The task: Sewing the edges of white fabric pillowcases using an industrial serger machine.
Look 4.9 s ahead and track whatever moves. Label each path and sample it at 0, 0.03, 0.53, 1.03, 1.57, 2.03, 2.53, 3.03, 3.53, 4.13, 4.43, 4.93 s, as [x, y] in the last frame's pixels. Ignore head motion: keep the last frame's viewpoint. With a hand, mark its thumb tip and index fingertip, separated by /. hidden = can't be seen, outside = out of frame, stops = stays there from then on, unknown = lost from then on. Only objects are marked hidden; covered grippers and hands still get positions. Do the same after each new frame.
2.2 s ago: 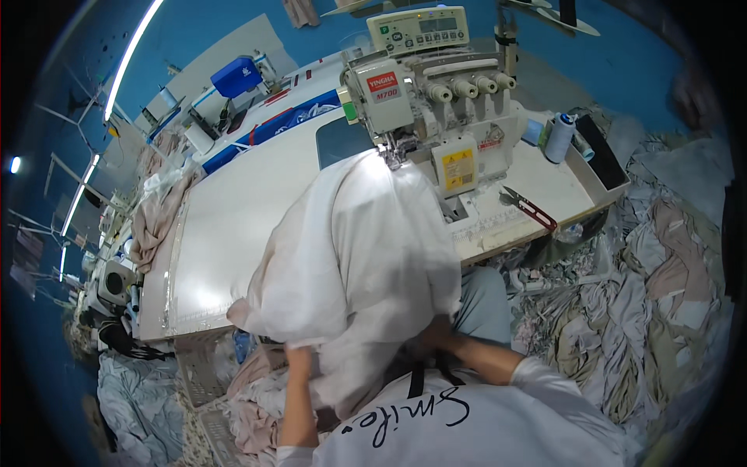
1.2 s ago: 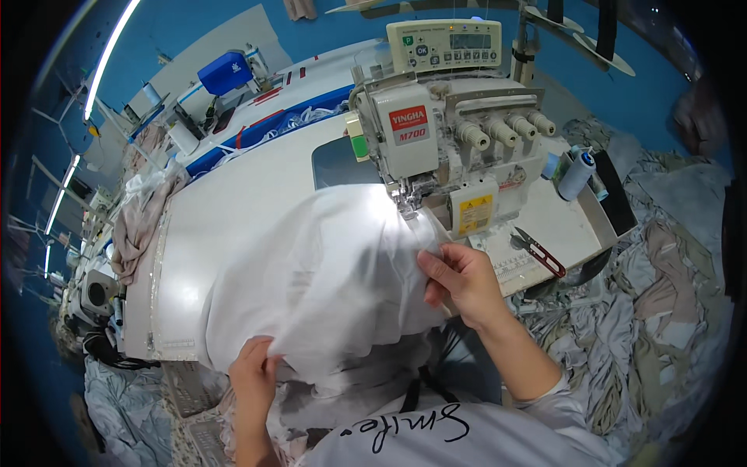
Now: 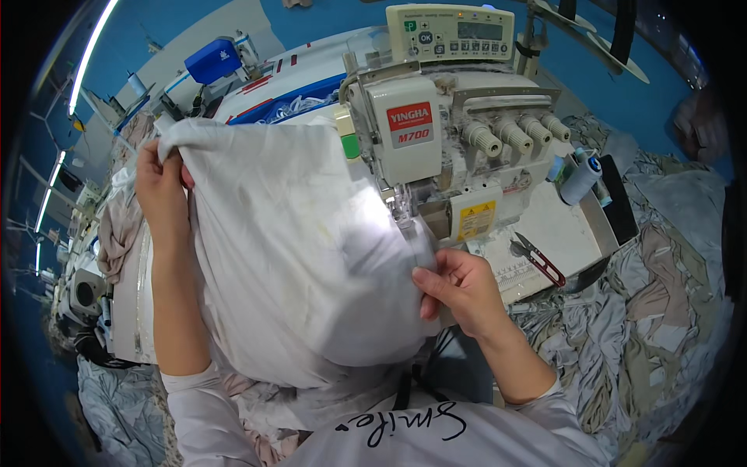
white fabric pillowcase: [298, 257] [298, 254] [279, 221] [299, 229] [316, 272] [317, 287] [314, 277] [313, 275] [313, 272] [304, 264] [300, 256] [284, 232]
left hand: [176, 146]/[177, 141] [173, 140]/[175, 135] [159, 49]/[157, 45] [191, 77]/[184, 73] [252, 308]/[251, 309] [222, 277]/[221, 281] [218, 273]/[215, 277] [212, 257]/[209, 264] [208, 237]/[205, 242] [190, 174]/[187, 182] [183, 132]/[178, 140] [175, 45]/[167, 49]
right hand: [417, 274]/[424, 280] [417, 275]/[424, 280] [417, 276]/[424, 282] [415, 272]/[426, 283] [435, 347]/[454, 350] [440, 306]/[446, 290] [423, 301]/[431, 305] [417, 278]/[422, 283] [415, 275]/[418, 275] [415, 276]/[423, 277] [415, 276]/[426, 280] [414, 276]/[429, 281]

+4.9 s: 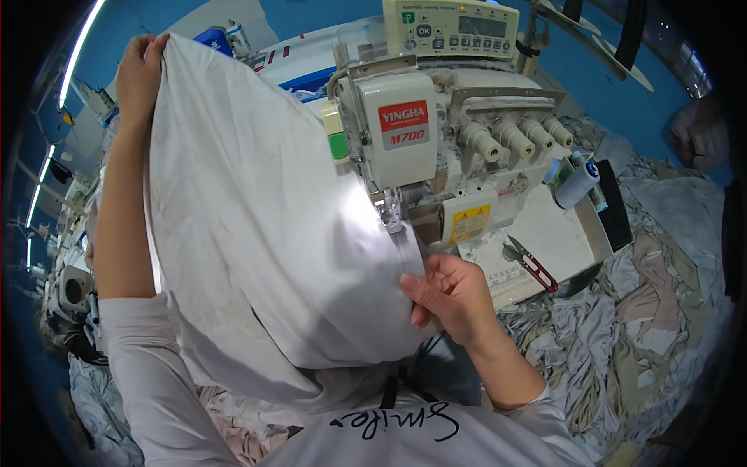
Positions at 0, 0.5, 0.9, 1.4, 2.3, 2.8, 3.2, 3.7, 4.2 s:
white fabric pillowcase: [268, 233] [263, 211] [305, 243] [287, 268] [298, 264] [275, 235] [263, 218] [263, 249] [290, 245]
left hand: [162, 35]/[154, 39] outside/[135, 4] [252, 263]/[237, 221] [291, 327]/[284, 308] [163, 130]/[167, 124] [140, 31]/[135, 36] [135, 13]/[132, 17] [364, 292]/[394, 266] [345, 275]/[361, 263]
right hand: [404, 281]/[419, 287] [402, 286]/[413, 292] [402, 286]/[413, 295] [404, 276]/[413, 281] [406, 278]/[410, 277] [406, 281]/[417, 288] [407, 281]/[415, 288] [411, 276]/[413, 273] [411, 280]/[411, 276]

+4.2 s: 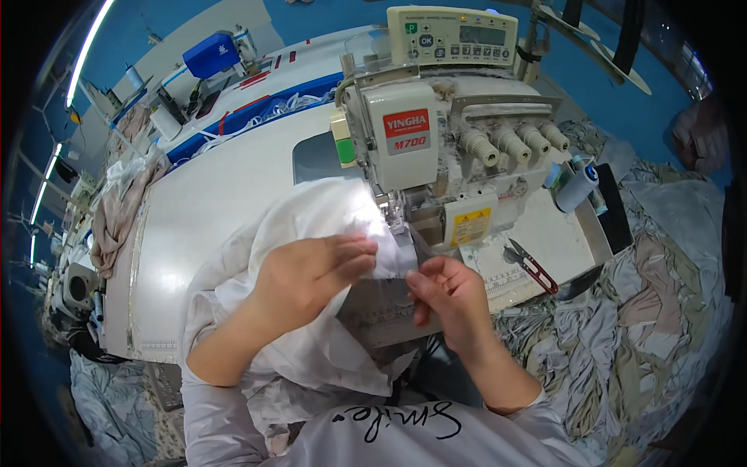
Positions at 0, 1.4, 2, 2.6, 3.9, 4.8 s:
white fabric pillowcase: [298, 245] [314, 321] [319, 314] [328, 334] [357, 321] [355, 320]
left hand: [350, 274]/[365, 263] [342, 307]/[367, 296] [348, 298]/[358, 293] [350, 296]/[361, 284] [353, 291]/[377, 267] [347, 268]/[370, 247]
right hand: [414, 280]/[414, 277] [422, 346]/[428, 333] [422, 281]/[428, 249] [413, 275]/[412, 247] [419, 332]/[420, 327] [418, 321]/[420, 324]

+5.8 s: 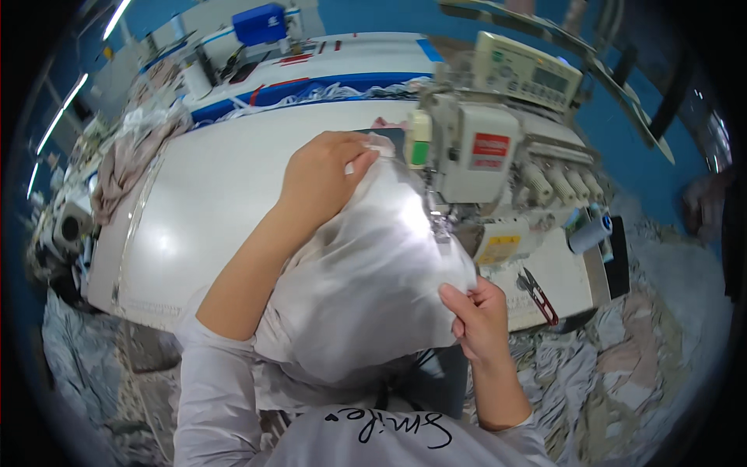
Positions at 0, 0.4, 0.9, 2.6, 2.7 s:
white fabric pillowcase: [368, 274] [354, 277] [357, 272] [353, 251] [353, 251]
left hand: [368, 159]/[366, 154] [365, 165]/[363, 161] [341, 154]/[352, 155] [288, 120]/[295, 110] [288, 113]/[295, 103]

